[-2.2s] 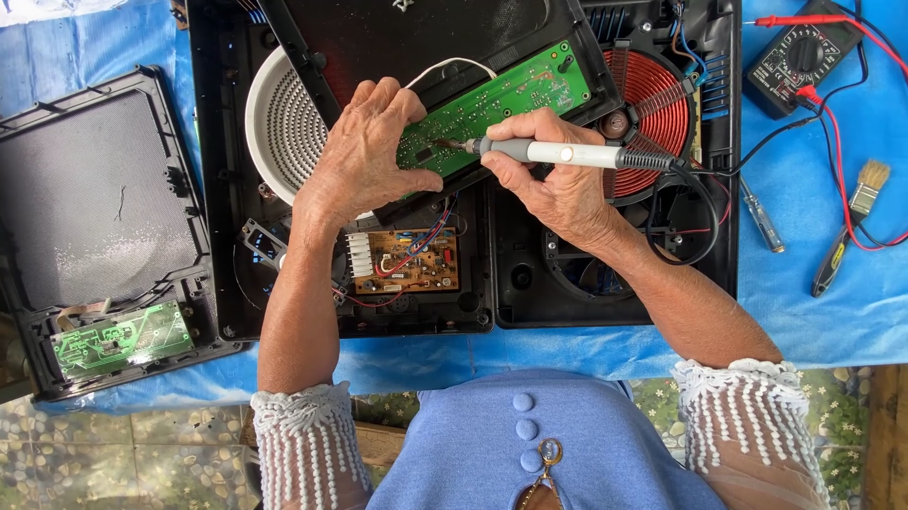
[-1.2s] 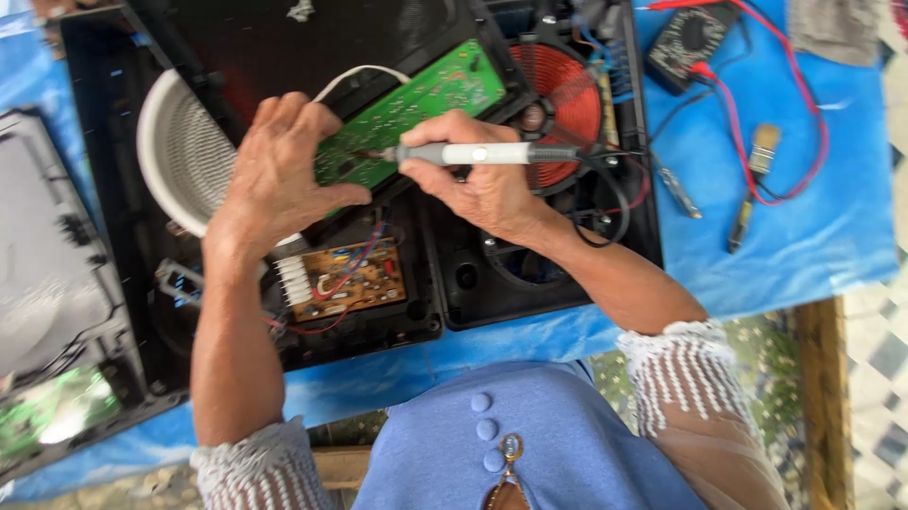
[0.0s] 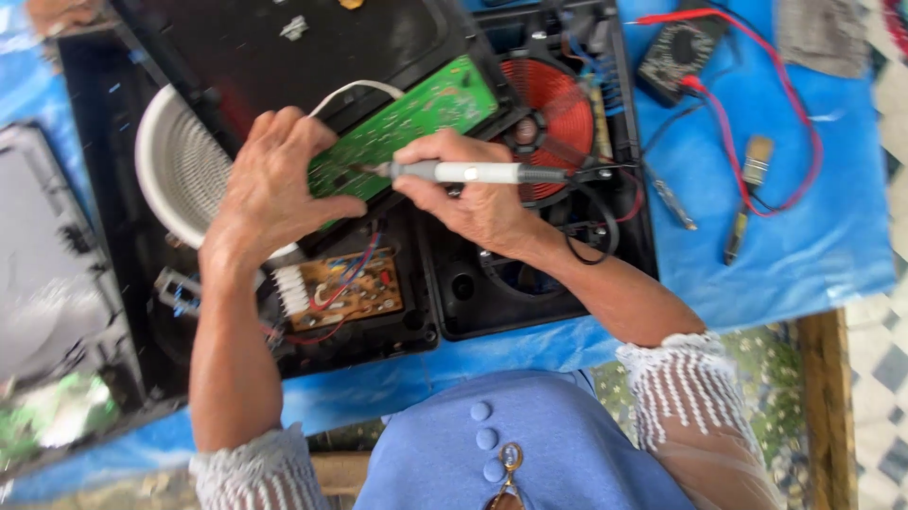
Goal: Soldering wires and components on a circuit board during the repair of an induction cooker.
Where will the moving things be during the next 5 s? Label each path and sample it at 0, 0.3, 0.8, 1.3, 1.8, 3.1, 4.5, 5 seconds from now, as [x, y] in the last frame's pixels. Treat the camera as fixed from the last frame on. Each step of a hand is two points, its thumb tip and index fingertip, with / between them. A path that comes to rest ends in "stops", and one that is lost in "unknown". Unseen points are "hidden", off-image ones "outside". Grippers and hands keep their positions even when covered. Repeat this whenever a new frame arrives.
white and grey soldering iron: [461, 173] [467, 174] [466, 174] [471, 161] [471, 171] [479, 173] [491, 178] [477, 186]
left hand: [359, 210]/[326, 153] [358, 210]/[325, 159] [360, 209]/[326, 158] [359, 210]/[327, 155] [363, 213]/[328, 151] [363, 211]/[331, 162] [332, 185]/[326, 151] [332, 184]/[326, 149]
right hand: [399, 180]/[402, 156] [399, 182]/[406, 158] [397, 182]/[403, 160] [400, 173]/[407, 151] [398, 180]/[407, 155] [409, 181]/[416, 157] [420, 182]/[427, 164] [407, 195]/[414, 170]

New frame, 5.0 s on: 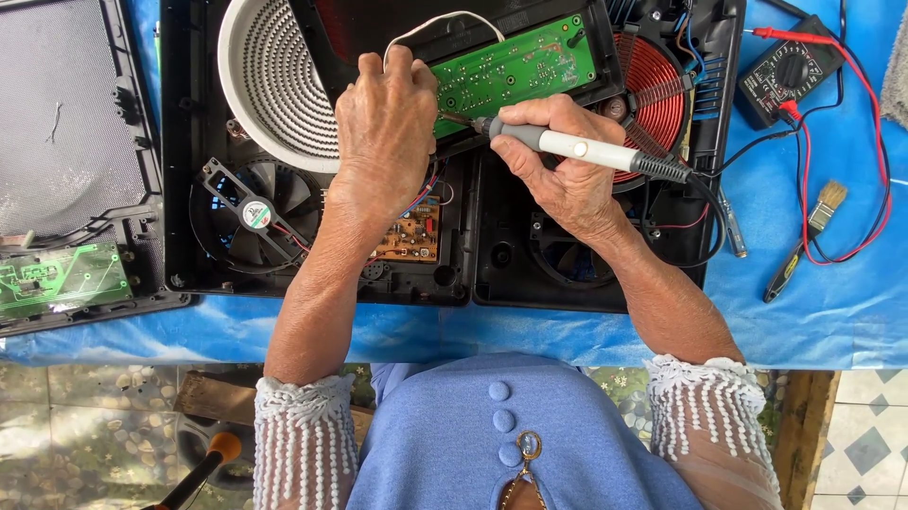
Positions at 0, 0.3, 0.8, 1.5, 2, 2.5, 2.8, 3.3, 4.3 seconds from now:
white and grey soldering iron: [570, 146] [572, 143] [578, 139] [569, 168] [571, 166] [562, 169] [557, 165] [555, 168] [562, 160]
left hand: [402, 117]/[409, 77] [399, 119]/[409, 82] [402, 122]/[407, 82] [400, 108]/[417, 86] [410, 90]/[417, 95] [408, 97]/[414, 89] [433, 138]/[407, 67] [384, 132]/[388, 81] [416, 135]/[390, 84]
right hand: [495, 138]/[509, 114] [498, 135]/[513, 110] [504, 130]/[518, 109] [504, 143]/[510, 134] [505, 138]/[520, 128] [499, 147]/[507, 132] [501, 138]/[506, 130] [502, 142]/[508, 132] [508, 131]/[516, 124]

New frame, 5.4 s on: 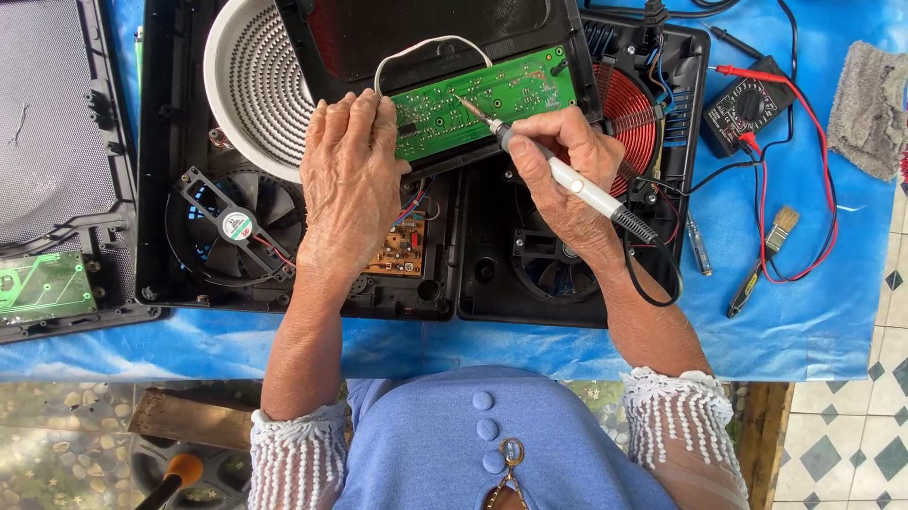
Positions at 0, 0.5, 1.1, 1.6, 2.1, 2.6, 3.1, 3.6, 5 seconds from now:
white and grey soldering iron: [562, 173] [559, 172] [573, 169] [578, 168] [585, 166] [587, 170] [573, 178] [569, 180] [578, 184]
left hand: [409, 157]/[385, 101] [413, 157]/[386, 99] [408, 159]/[390, 94] [403, 165]/[386, 76] [404, 163]/[384, 107] stops
right hand: [513, 139]/[518, 133] [509, 140]/[515, 132] [528, 133]/[532, 132] [533, 131]/[536, 132] [544, 127]/[546, 130] [543, 130]/[545, 135] [525, 143]/[523, 145] [519, 143]/[519, 147] [528, 146]/[529, 157]

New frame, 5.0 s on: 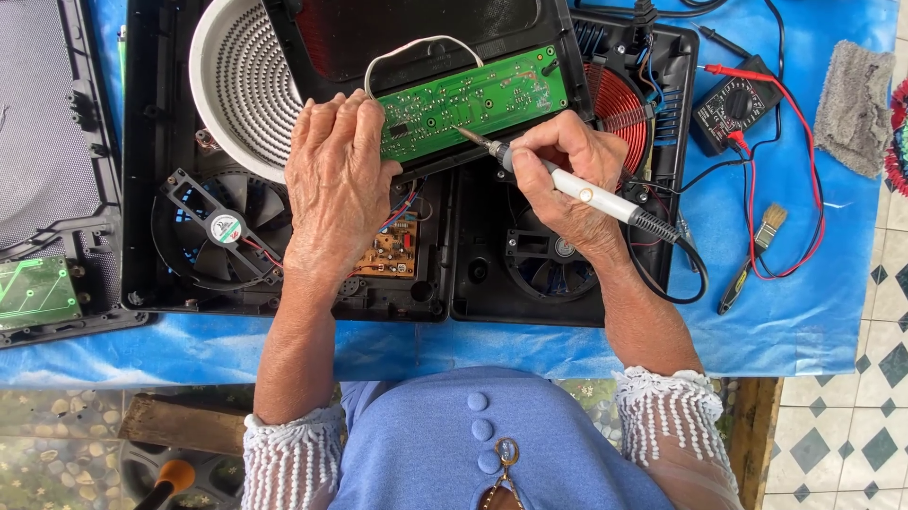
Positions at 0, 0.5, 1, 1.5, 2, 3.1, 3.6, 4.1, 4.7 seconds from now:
white and grey soldering iron: [570, 184] [578, 180] [585, 178] [593, 173] [613, 166] [601, 156] [593, 157] [585, 163] [585, 169]
right hand: [520, 146]/[522, 157] [529, 146]/[529, 156] [533, 139]/[534, 152] [541, 133]/[544, 145] [564, 128]/[565, 139] [554, 113]/[556, 122] [545, 118]/[547, 121] [537, 124]/[540, 127] [534, 131]/[536, 141]

